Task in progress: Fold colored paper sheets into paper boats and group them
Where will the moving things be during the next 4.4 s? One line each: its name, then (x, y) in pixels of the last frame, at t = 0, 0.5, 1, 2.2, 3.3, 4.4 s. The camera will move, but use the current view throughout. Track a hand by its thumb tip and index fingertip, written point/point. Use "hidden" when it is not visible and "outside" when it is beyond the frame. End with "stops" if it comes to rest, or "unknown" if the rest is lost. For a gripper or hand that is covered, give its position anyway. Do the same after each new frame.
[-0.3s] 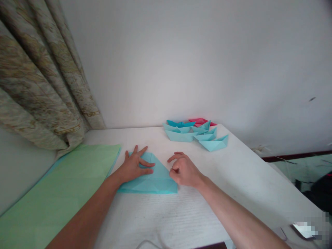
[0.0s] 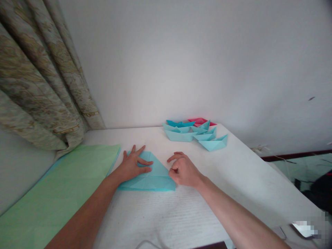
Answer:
light blue folded paper sheet: (147, 174) (152, 175) (162, 183) (157, 152) (152, 144) (157, 147)
left hand: (151, 170)/(151, 163) (157, 171)/(159, 159) (152, 160)/(153, 156) (147, 150)/(144, 154) (150, 153)/(149, 151) (159, 161)/(161, 157)
right hand: (173, 170)/(179, 178) (161, 174)/(156, 158) (176, 161)/(168, 156) (170, 153)/(172, 155) (174, 152)/(166, 147) (168, 152)/(184, 135)

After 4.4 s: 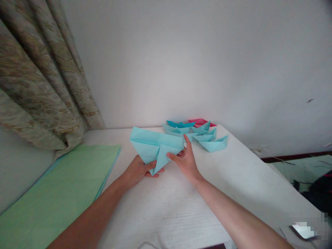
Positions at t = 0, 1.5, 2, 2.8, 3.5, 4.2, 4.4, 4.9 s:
light blue folded paper sheet: (158, 147) (160, 153) (155, 150) (154, 149) (156, 150) (157, 144) (160, 142) (163, 141)
left hand: (160, 162)/(162, 157) (161, 158)/(158, 147) (158, 155)/(154, 145) (156, 154)/(153, 146) (158, 156)/(156, 150) (162, 158)/(163, 161) (164, 162)/(163, 168) (164, 163)/(160, 169)
right hand: (169, 153)/(185, 135) (168, 153)/(168, 150) (178, 146)/(177, 155) (171, 150)/(172, 159) (165, 155)/(167, 162) (161, 162)/(164, 169) (163, 158)/(168, 166) (163, 158)/(168, 167)

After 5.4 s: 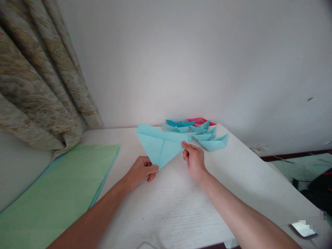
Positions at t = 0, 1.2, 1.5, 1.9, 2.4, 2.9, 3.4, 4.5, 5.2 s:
light blue folded paper sheet: (162, 144) (155, 147) (155, 145) (153, 145) (158, 148) (156, 147) (151, 146) (157, 159) (157, 159)
left hand: (161, 168)/(155, 175) (158, 152)/(154, 146) (163, 156)/(159, 152) (163, 156)/(157, 143) (163, 157)/(157, 145) (158, 151)/(156, 147) (155, 150)/(150, 145) (160, 169)/(167, 160) (156, 171)/(164, 162)
right hand: (183, 141)/(186, 153) (159, 163)/(167, 172) (157, 169)/(164, 177) (163, 158)/(170, 167) (175, 145)/(182, 156) (162, 157)/(173, 166) (169, 149)/(176, 161) (173, 156)/(177, 150) (174, 155)/(172, 150)

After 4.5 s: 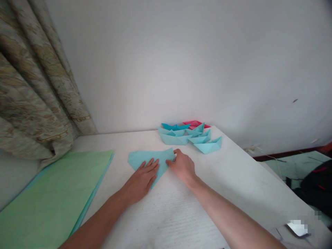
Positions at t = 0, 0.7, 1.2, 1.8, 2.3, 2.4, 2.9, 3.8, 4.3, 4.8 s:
light blue folded paper sheet: (151, 164) (152, 164) (156, 168) (159, 177) (160, 177) (157, 183) (156, 188) (154, 195) stops
left hand: (155, 174)/(162, 165) (151, 177)/(159, 167) (136, 170)/(152, 164) (147, 170)/(154, 167) (147, 172)/(155, 169) (151, 176)/(156, 174) (153, 181)/(155, 179) (154, 184)/(153, 186) (153, 186)/(152, 188) (153, 186)/(152, 188)
right hand: (168, 160)/(173, 154) (169, 159)/(167, 154) (161, 161)/(160, 168) (157, 176)/(154, 164) (157, 178)/(155, 166) (156, 185)/(155, 176) (158, 176)/(159, 174) (166, 164)/(162, 153) (168, 159)/(167, 160) (171, 158)/(169, 160)

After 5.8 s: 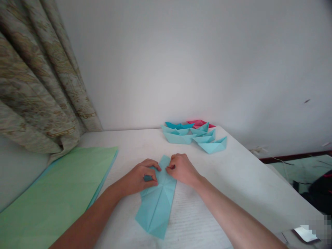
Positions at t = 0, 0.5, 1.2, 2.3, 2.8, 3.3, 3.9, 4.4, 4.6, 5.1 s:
light blue folded paper sheet: (157, 194) (157, 195) (159, 185) (159, 185) (159, 185) (159, 185) (160, 178) (161, 176) (153, 156) (164, 160)
left hand: (158, 184)/(156, 186) (158, 184)/(156, 186) (156, 178)/(157, 174) (157, 177)/(159, 173) (157, 177)/(162, 171) (156, 177)/(157, 175) (153, 167)/(150, 159) (153, 164)/(148, 159) (144, 150)/(142, 149) (158, 172)/(162, 167)
right hand: (170, 167)/(170, 173) (164, 182)/(166, 185) (162, 179)/(162, 174) (156, 209)/(153, 158) unknown

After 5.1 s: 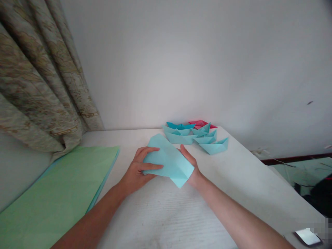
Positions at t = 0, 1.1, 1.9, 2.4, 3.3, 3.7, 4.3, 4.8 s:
light blue folded paper sheet: (165, 160) (159, 171) (158, 179) (156, 194) (155, 191) (152, 197) (152, 198) (155, 193)
left hand: (160, 172)/(164, 167) (153, 159)/(155, 158) (157, 163)/(160, 165) (159, 175)/(159, 178) (158, 172)/(158, 176) (159, 179)/(157, 184) (159, 181)/(156, 187) (159, 174)/(158, 179)
right hand: (179, 145)/(167, 154) (170, 153)/(168, 161) (159, 168)/(166, 172) (161, 166)/(165, 169) (162, 165)/(164, 170) (164, 162)/(167, 167) (168, 153)/(170, 162) (164, 160)/(167, 167)

